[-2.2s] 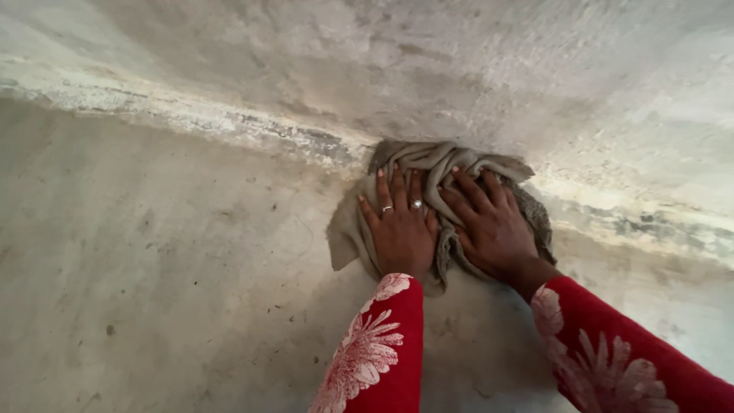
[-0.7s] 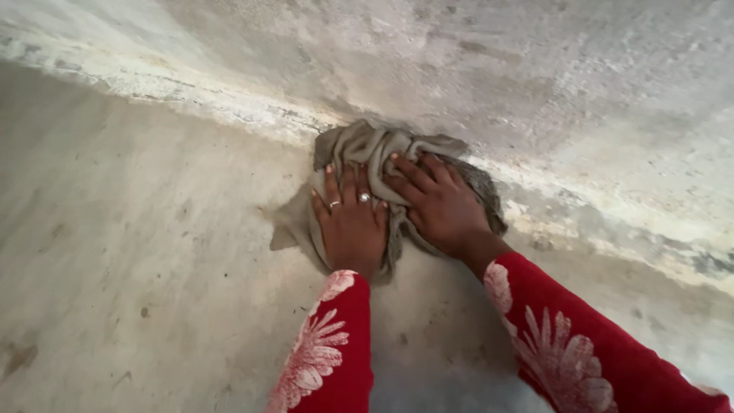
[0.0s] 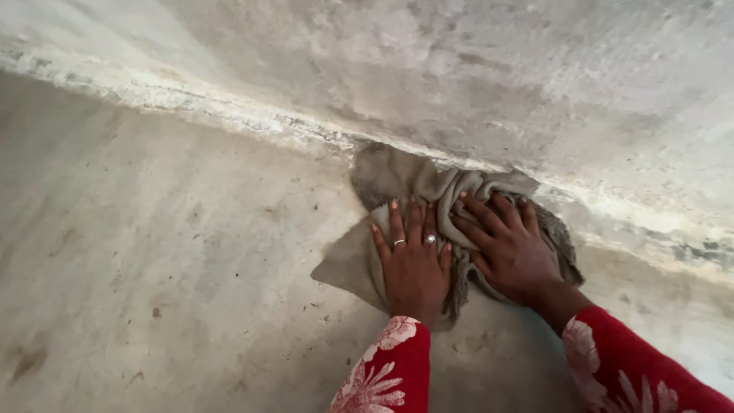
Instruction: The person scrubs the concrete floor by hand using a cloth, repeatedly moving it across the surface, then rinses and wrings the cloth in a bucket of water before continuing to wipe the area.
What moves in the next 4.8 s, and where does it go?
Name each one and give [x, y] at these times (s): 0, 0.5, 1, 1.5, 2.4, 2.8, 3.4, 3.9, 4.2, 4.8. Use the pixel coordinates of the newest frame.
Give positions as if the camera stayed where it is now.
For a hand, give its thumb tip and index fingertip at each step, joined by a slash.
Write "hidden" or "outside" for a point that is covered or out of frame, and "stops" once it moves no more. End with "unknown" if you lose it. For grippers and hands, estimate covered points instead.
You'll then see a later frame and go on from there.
grey-brown cleaning cloth: [447, 229] [394, 221] [342, 221] [337, 244] [394, 268] [347, 247] [327, 218] [363, 246] [394, 258] [354, 261]
left hand: [449, 243]/[429, 203] [387, 232]/[364, 198] [333, 229]/[309, 197] [329, 250]/[300, 219] [390, 277]/[364, 242] [336, 254]/[313, 222] [314, 225]/[294, 196] [359, 252]/[333, 220] [394, 267]/[367, 233] [342, 273]/[317, 237]
right hand: [469, 252]/[453, 213] [407, 241]/[389, 204] [348, 234]/[331, 201] [348, 256]/[335, 221] [406, 282]/[390, 247] [351, 257]/[336, 226] [332, 228]/[321, 200] [376, 260]/[365, 225] [412, 275]/[402, 240] [356, 277]/[344, 241]

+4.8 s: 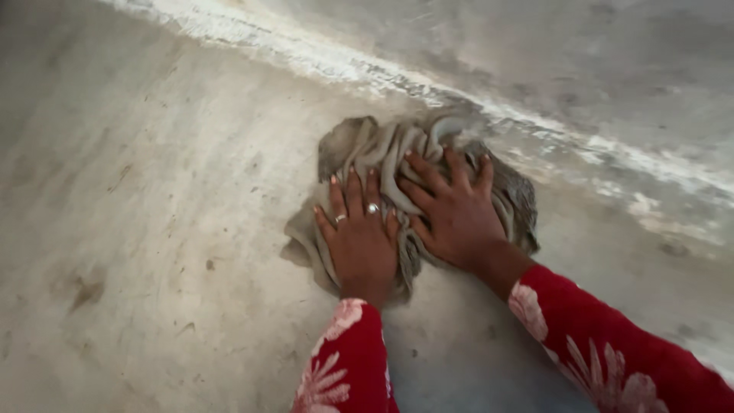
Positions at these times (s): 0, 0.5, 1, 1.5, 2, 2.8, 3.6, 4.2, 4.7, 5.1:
grey-brown cleaning cloth: [411, 201] [347, 175] [334, 194] [374, 241] [386, 222] [374, 156] [431, 214] [406, 211] [406, 219] [426, 238]
left hand: [396, 213]/[371, 170] [332, 186]/[306, 147] [326, 206]/[293, 169] [362, 251]/[329, 214] [380, 232]/[350, 193] [363, 159]/[340, 124] [427, 221]/[395, 181] [404, 214]/[376, 174] [401, 217]/[373, 177] [424, 243]/[393, 202]
right hand: [412, 219]/[401, 177] [349, 188]/[339, 148] [345, 213]/[330, 171] [394, 260]/[383, 217] [400, 239]/[389, 198] [384, 167]/[378, 131] [451, 233]/[442, 192] [424, 223]/[414, 183] [423, 229]/[416, 187] [450, 257]/[441, 213]

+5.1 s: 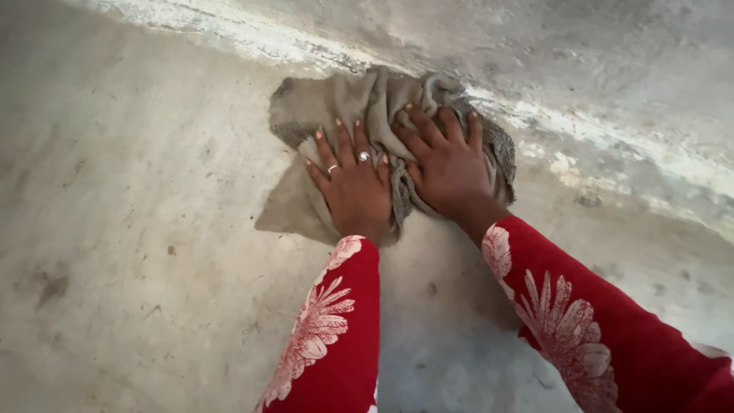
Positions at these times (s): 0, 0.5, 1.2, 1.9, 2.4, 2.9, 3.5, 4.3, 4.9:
grey-brown cleaning cloth: [388, 151] [434, 162] [512, 122] [628, 65] [685, 38] [666, 50] [566, 15] [512, 34] outside
left hand: [386, 158]/[356, 122] [436, 164]/[401, 125] [517, 125]/[482, 73] [632, 71]/[602, 11] [684, 50]/outside [661, 55]/outside [545, 19]/outside [499, 35]/[486, 1] outside
right hand: [409, 164]/[398, 126] [461, 172]/[451, 127] [555, 139]/[552, 81] [675, 87]/[681, 26] outside [701, 71]/[733, 33] [573, 32]/outside [534, 45]/[533, 17] outside

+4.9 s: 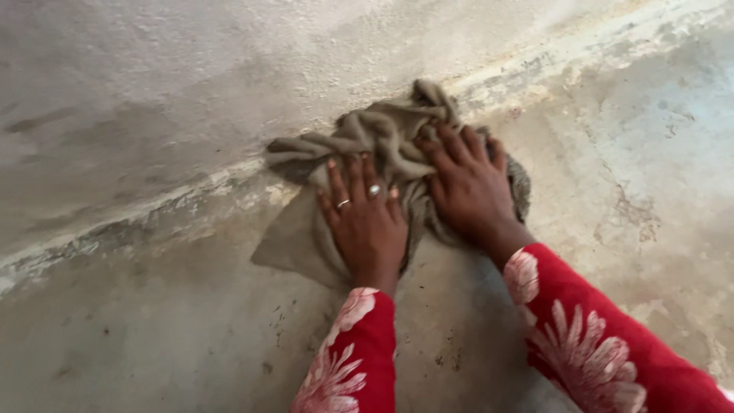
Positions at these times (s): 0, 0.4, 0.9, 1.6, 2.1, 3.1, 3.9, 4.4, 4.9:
grey-brown cleaning cloth: [396, 184] [464, 180] [448, 202] [428, 172] [474, 108] [516, 183] [357, 244] [381, 226] [499, 168]
left hand: [393, 187]/[364, 153] [467, 188]/[443, 148] [441, 221]/[424, 180] [426, 177]/[407, 139] [481, 115]/[462, 83] [508, 197]/[506, 154] [337, 249]/[325, 210] [380, 238]/[364, 202] [509, 173]/[491, 135]
right hand: [429, 175]/[424, 138] [501, 181]/[507, 143] [465, 224]/[469, 186] [452, 179]/[440, 142] [503, 95]/[499, 62] [533, 207]/[549, 173] [371, 273]/[377, 235] [418, 233]/[410, 197] [540, 175]/[547, 135]

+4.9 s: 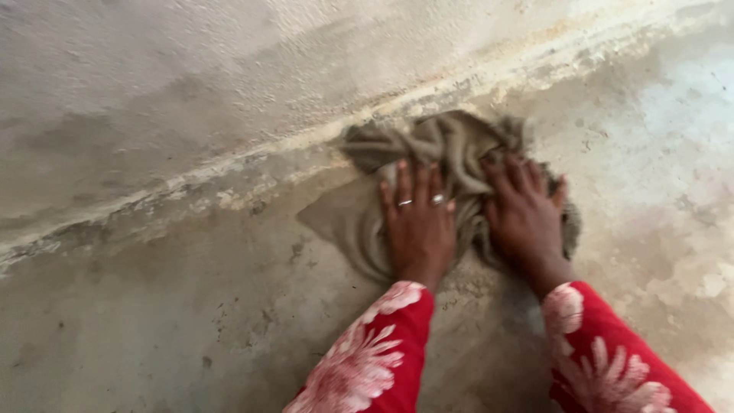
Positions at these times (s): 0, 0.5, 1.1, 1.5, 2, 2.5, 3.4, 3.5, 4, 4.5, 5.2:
grey-brown cleaning cloth: [445, 195] [523, 191] [450, 271] [389, 294] [363, 350] [369, 361] [371, 366] [369, 365] [362, 355] [361, 330] [362, 329]
left hand: [454, 200]/[435, 164] [526, 201]/[519, 159] [440, 278]/[430, 239] [377, 306]/[360, 270] [348, 360]/[331, 322] [352, 374]/[337, 334] [355, 379]/[338, 338] [357, 382]/[337, 339] [356, 371]/[335, 333] [359, 344]/[336, 310] [356, 342]/[334, 308]
right hand: [484, 201]/[487, 162] [561, 209]/[574, 177] [466, 291]/[478, 260] [409, 315]/[415, 281] [380, 371]/[385, 331] [383, 390]/[390, 346] [382, 390]/[389, 349] [378, 391]/[386, 351] [383, 377]/[385, 336] [385, 347]/[384, 311] [383, 341]/[384, 308]

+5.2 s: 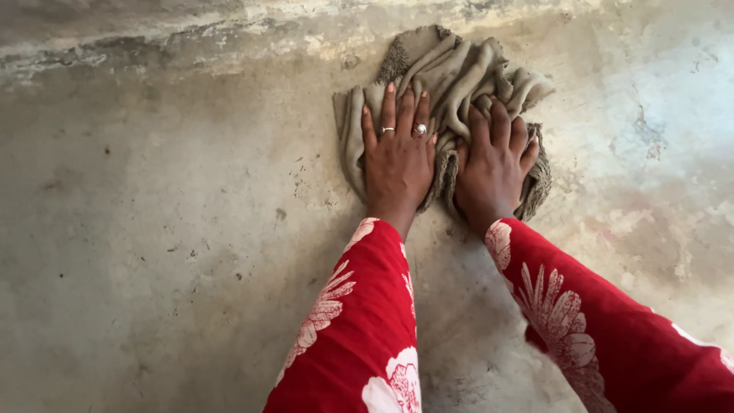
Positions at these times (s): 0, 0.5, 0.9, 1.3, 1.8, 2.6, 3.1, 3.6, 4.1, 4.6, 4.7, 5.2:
grey-brown cleaning cloth: [444, 124] [404, 155] [344, 183] [343, 185] [345, 188] [343, 174] [323, 160] [311, 171] [330, 180] [352, 181] [354, 189] [307, 202]
left hand: [436, 135]/[422, 91] [391, 170]/[378, 126] [329, 202]/[311, 158] [326, 202]/[307, 160] [329, 203]/[311, 161] [330, 193]/[311, 151] [313, 178]/[294, 137] [305, 192]/[287, 150] [342, 194]/[323, 151] [351, 198]/[339, 154] [347, 203]/[336, 161] [291, 212]/[275, 169]
right hand: [462, 144]/[474, 109] [419, 180]/[427, 144] [357, 206]/[363, 171] [360, 217]/[358, 176] [360, 222]/[361, 178] [360, 208]/[360, 167] [338, 180]/[340, 147] [327, 198]/[323, 166] [360, 199]/[355, 163] [375, 207]/[377, 171] [371, 216]/[374, 178] [317, 226]/[317, 187]

